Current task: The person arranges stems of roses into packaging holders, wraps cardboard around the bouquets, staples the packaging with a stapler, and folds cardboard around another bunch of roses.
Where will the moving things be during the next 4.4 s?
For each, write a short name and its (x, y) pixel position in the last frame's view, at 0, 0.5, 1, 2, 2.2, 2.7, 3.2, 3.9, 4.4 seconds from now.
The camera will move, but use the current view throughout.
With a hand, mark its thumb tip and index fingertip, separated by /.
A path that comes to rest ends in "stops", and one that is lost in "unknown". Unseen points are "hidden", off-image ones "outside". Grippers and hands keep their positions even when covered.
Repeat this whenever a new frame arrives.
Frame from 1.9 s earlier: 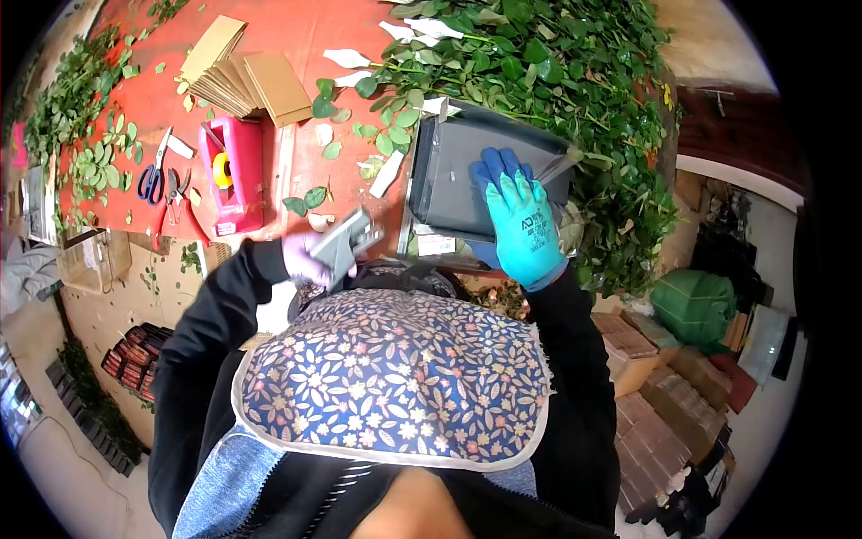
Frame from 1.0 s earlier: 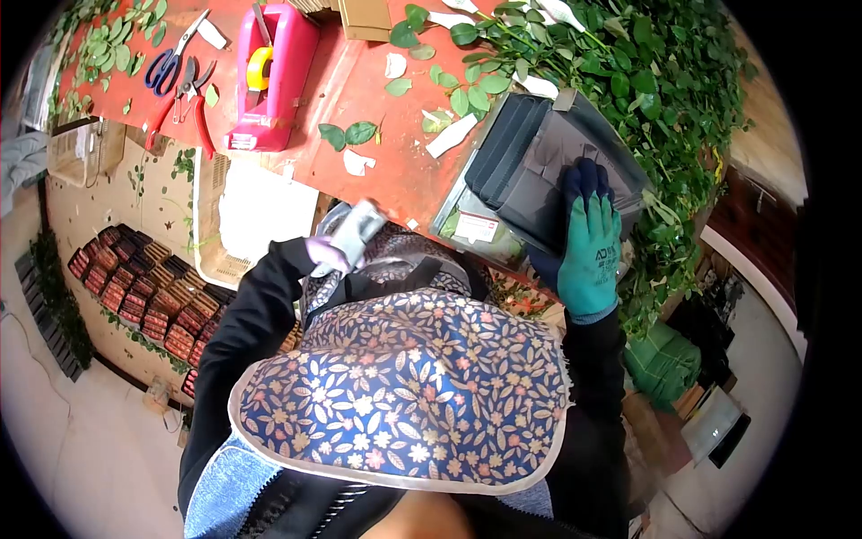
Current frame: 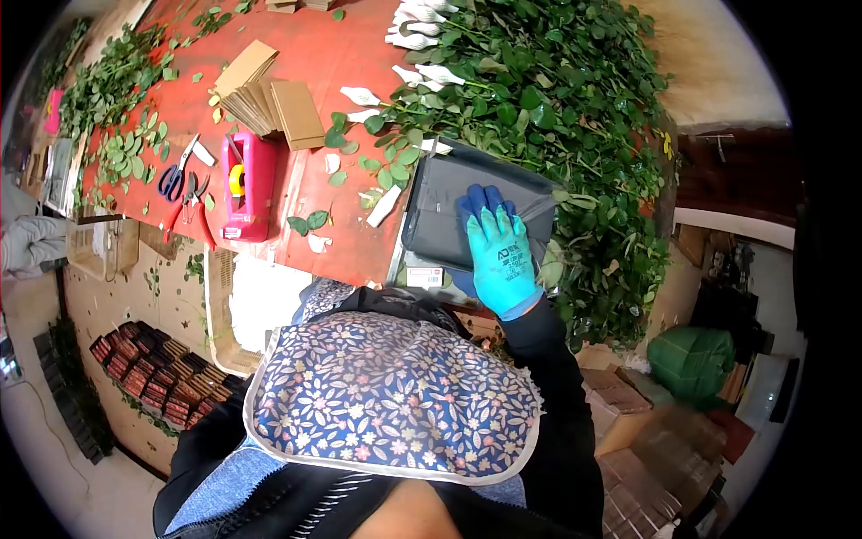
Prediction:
silver plier stapler: (303, 319) (274, 332) (368, 245) (392, 255) (392, 253) (391, 249) (397, 236) (392, 162) (380, 196)
rose bouquet in black wrapping: (488, 213) (482, 219) (478, 213) (461, 209) (460, 210) (480, 211) (484, 208) (482, 214) (467, 267)
left hand: (276, 335)/(283, 334) (275, 339)/(283, 333) (336, 258)/(349, 236) (369, 230)/(378, 219) (371, 227)/(378, 217) (371, 225)/(377, 217) (383, 211)/(386, 203) (370, 186)/(384, 185) (365, 212)/(374, 221)
right hand: (481, 246)/(467, 200) (463, 269)/(466, 209) (468, 266)/(470, 212) (452, 271)/(466, 202) (461, 268)/(478, 209) (553, 250)/(550, 222) (549, 253)/(553, 224) (543, 252)/(557, 232) (531, 300)/(549, 279)

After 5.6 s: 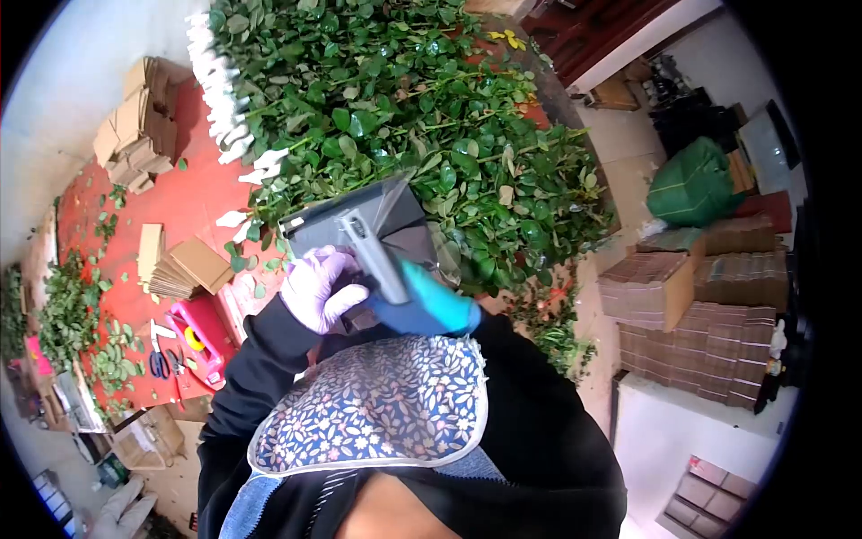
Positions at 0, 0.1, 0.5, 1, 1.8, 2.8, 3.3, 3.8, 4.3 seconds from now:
silver plier stapler: (374, 257) (408, 235) (503, 208) (454, 180) (455, 187) (451, 244) (440, 237) (464, 230) (310, 310)
rose bouquet in black wrapping: (384, 232) (362, 236) (354, 239) (350, 235) (351, 235) (361, 242) (359, 250) (374, 239) (352, 245)
left hand: (366, 294)/(355, 249) (358, 285)/(340, 228) (353, 268)/(331, 205) (353, 242)/(353, 199) (367, 255)/(373, 218) (377, 266)/(382, 232) (377, 272)/(383, 236) (381, 263)/(385, 232) (298, 313)/(332, 275)
right hand: (375, 300)/(362, 246) (405, 277)/(396, 236) (479, 256)/(466, 199) (437, 217)/(423, 183) (440, 220)/(424, 182) (476, 272)/(457, 252) (471, 267)/(454, 255) (489, 259)/(476, 253) (406, 169)/(381, 140)

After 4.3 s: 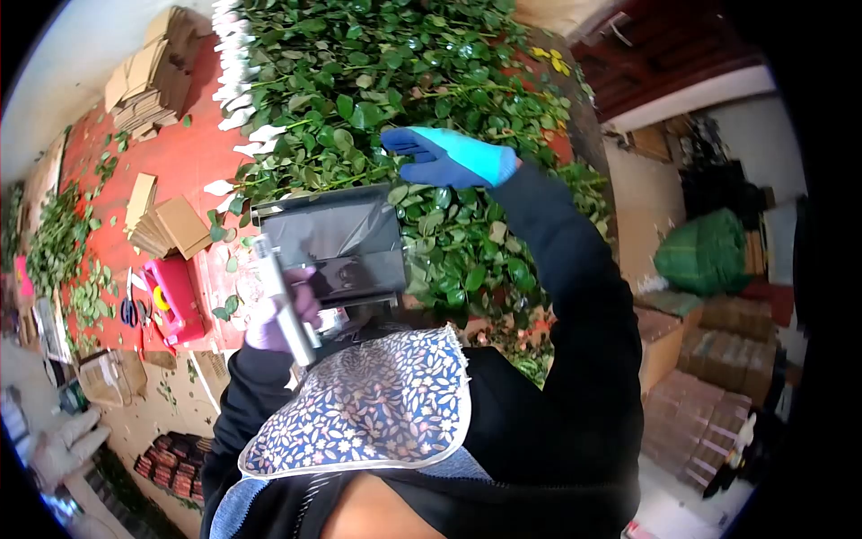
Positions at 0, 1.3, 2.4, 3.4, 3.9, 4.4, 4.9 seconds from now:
silver plier stapler: (282, 302) (200, 288) stops
strip of clear tape: hidden hidden (168, 393) (333, 294) (360, 282) (351, 291) (348, 315)
left hand: (269, 302)/(310, 269) (181, 285)/(171, 288) (184, 430)/(190, 433) (306, 363)/(321, 369) (351, 368)/(353, 376) (364, 365)/(372, 371) (364, 362)/(371, 366)
right hand: (404, 178)/(386, 144) (402, 296)/(386, 274) (147, 342)/(150, 345) (343, 207)/(339, 217) (358, 241)/(360, 239) (387, 298)/(378, 288) (401, 362)/(388, 349)

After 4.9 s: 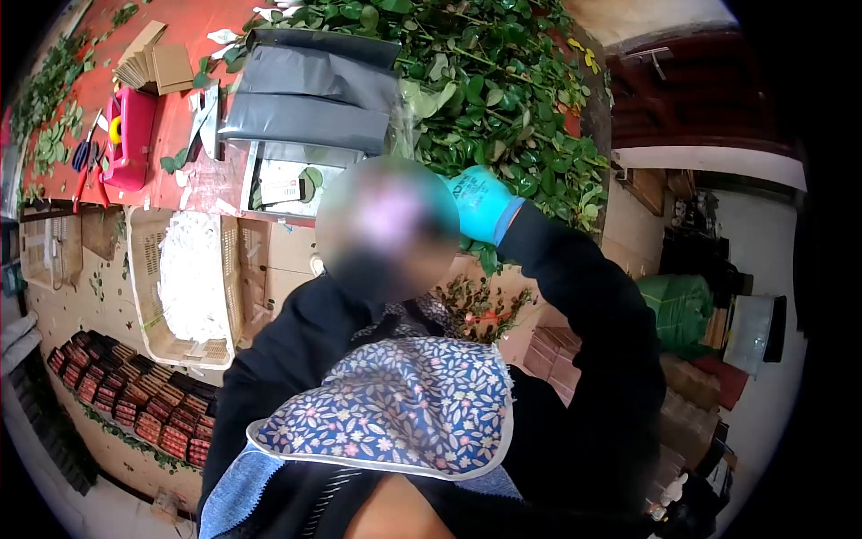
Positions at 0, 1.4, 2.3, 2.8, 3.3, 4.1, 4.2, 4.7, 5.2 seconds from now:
rose bouquet in black wrapping: (330, 97) (330, 97) (330, 97) (330, 97) (330, 97) (330, 97) (330, 97) (317, 106) (313, 108)
strip of clear tape: hidden hidden hidden hidden (91, 210) (130, 248) (132, 212) (281, 106) (330, 85)
left hand: (411, 192)/(417, 202) (373, 163)/(357, 173) (333, 226)/(329, 213) (103, 177)/(96, 183) (94, 228)/(100, 231) (147, 275)/(152, 264) (145, 254)/(148, 226) (227, 131)/(212, 121) (249, 166)/(288, 115)
right hand: (446, 210)/(431, 196) (425, 184)/(408, 174) (425, 236)/(408, 216) (265, 288)/(253, 267) (164, 290)/(158, 272) (119, 208)/(116, 211) (126, 182)/(124, 177) (363, 74)/(382, 71) (375, 139)/(368, 110)

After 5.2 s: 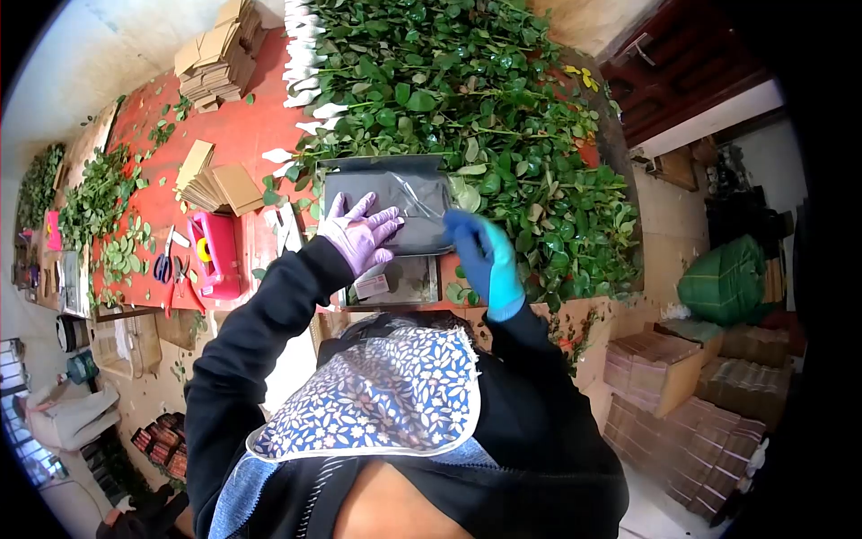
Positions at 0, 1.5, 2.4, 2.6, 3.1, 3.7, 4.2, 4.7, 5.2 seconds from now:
rose bouquet in black wrapping: (397, 205) (435, 220) (239, 481) (285, 520) (320, 534) hidden hidden hidden hidden
large brown cardboard sheet: hidden hidden hidden hidden hidden hidden hidden (497, 311) (398, 387)
left hand: (384, 254)/(397, 220) (333, 292)/(315, 231) outside outside outside/(340, 537) outside/(343, 535) (324, 474)/(326, 472) (341, 434)/(340, 427) (357, 410)/(352, 399)
right hand: (460, 232)/(452, 217) (479, 269)/(497, 247) (206, 456)/(214, 462) (248, 518)/(256, 521) outside (308, 495)/(308, 485) (446, 345)/(468, 319) (498, 329)/(497, 316) (357, 429)/(348, 421)

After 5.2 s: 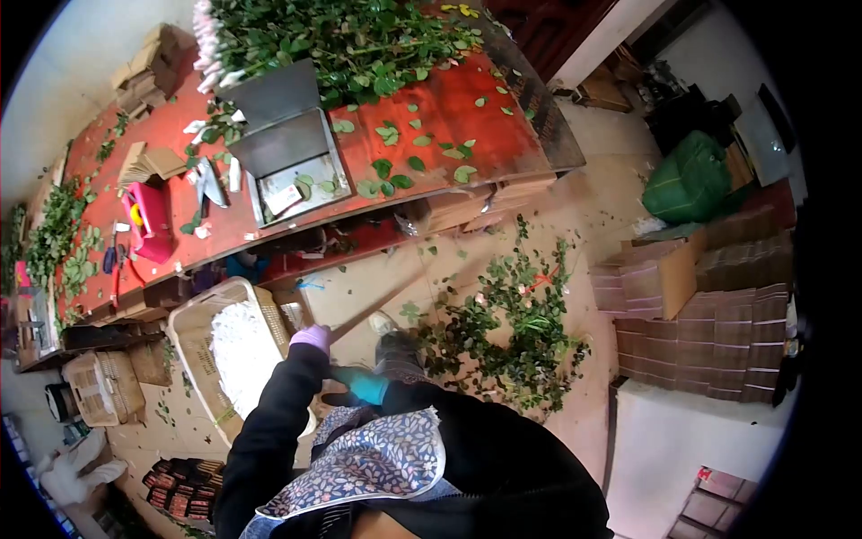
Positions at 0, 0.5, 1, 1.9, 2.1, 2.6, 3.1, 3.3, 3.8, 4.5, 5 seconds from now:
large brown cardboard sheet: (370, 310) (340, 159) (263, 107) (263, 140) (273, 149) (269, 150) (275, 156) (292, 160) (296, 153) (299, 159) (296, 167)
small cardboard rectangle: (166, 162) (166, 162) (166, 162) (166, 162) (166, 162) (157, 167) (170, 148) (266, 147) (285, 166) (278, 167) (272, 166)
left hand: (331, 347)/(324, 337) (259, 292)/(262, 238) (193, 145)/(223, 145) (222, 153)/(234, 161) (175, 153)/(174, 150) (156, 167)/(134, 160) (160, 133)/(167, 131) (242, 144)/(251, 143) (264, 167)/(263, 173) (253, 176)/(252, 183) (248, 160)/(257, 152)
right hand: (336, 370)/(326, 365) (333, 194)/(323, 164) (268, 129)/(258, 125) (273, 157)/(258, 138) (272, 157)/(257, 137) (272, 156)/(256, 136) (275, 159)/(260, 139) (276, 159)/(261, 141) (284, 155)/(267, 147) (270, 151)/(281, 157) (272, 153)/(282, 158)

